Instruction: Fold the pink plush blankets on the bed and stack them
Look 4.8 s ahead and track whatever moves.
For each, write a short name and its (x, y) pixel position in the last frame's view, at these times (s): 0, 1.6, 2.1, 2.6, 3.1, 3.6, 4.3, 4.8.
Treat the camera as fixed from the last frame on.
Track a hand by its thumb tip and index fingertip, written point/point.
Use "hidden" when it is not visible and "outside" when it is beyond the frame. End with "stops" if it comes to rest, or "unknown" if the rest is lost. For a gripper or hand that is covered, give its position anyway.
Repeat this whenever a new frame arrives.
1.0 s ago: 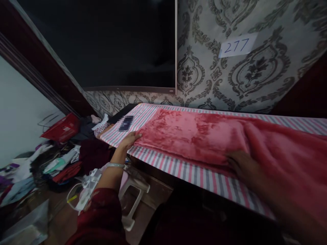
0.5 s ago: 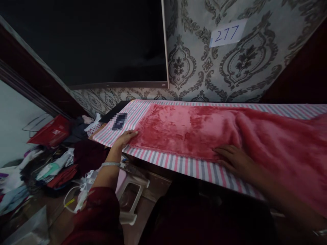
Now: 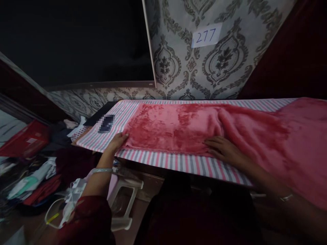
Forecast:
pink plush blanket: (220, 131) (203, 100) (193, 133) (169, 138) (151, 135) (151, 137) (178, 136) (201, 136)
left hand: (130, 135)/(130, 136) (119, 96)/(120, 96) (120, 140)/(118, 143) (119, 141)/(119, 142) (111, 137)/(112, 139) (113, 141)/(114, 144) (113, 140)/(112, 142) (112, 139)/(110, 137)
right hand: (207, 150)/(202, 144) (245, 102)/(234, 94) (191, 131)/(188, 131) (140, 109)/(143, 112) (134, 100)/(134, 101) (135, 111)/(136, 112) (176, 108)/(176, 107) (219, 149)/(213, 144)

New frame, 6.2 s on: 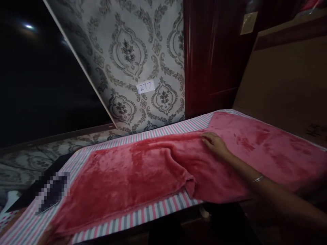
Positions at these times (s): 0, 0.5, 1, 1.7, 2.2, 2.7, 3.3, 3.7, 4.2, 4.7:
pink plush blanket: (186, 162) (180, 167) (154, 172) (118, 183) (121, 184) (142, 173) (163, 162) (171, 161) (177, 161) (168, 162)
right hand: (204, 139)/(199, 137) (167, 139)/(164, 136) (139, 146)/(138, 144) (102, 151)/(104, 152) (104, 155)/(107, 155) (145, 144)/(147, 144) (166, 135)/(168, 136) (171, 137)/(173, 138) (174, 132)/(176, 134) (153, 139)/(154, 141)

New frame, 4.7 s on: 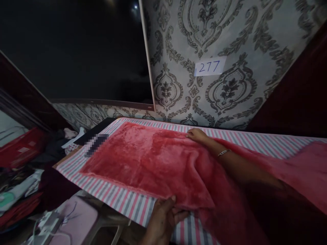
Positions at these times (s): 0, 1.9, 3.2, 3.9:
pink plush blanket: (199, 174) (188, 161) (279, 194) (215, 181)
right hand: (187, 135)/(188, 137) outside outside outside

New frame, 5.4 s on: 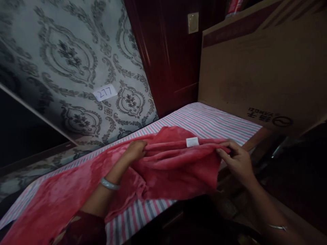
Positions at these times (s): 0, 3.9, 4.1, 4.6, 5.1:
pink plush blanket: (141, 170) (147, 169) (154, 157) (181, 144) (192, 142)

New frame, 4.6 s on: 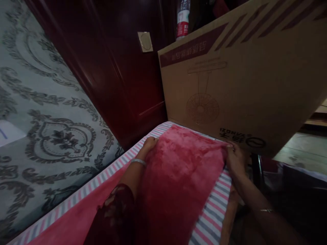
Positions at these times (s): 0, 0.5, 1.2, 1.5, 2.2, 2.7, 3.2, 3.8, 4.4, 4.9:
pink plush blanket: (158, 197) (173, 190) (173, 184) (173, 184) (166, 190) (158, 204) (146, 220) (130, 244) (151, 207) (168, 186)
left hand: (158, 138)/(157, 144) (169, 126)/(169, 127) (174, 126)/(170, 125) (170, 124)/(169, 126) (163, 136)/(157, 138) (156, 139)/(151, 141) (140, 152)/(136, 155) (118, 171)/(115, 176) (150, 145)/(147, 149) (166, 127)/(165, 128)
right hand: (229, 145)/(225, 141) (223, 143)/(224, 141) (223, 141)/(221, 147) (221, 141)/(220, 148) (223, 142)/(223, 146) (226, 143)/(225, 147) (229, 144)/(228, 147) (229, 145)/(228, 146) (226, 145)/(226, 138) (227, 139)/(222, 135)

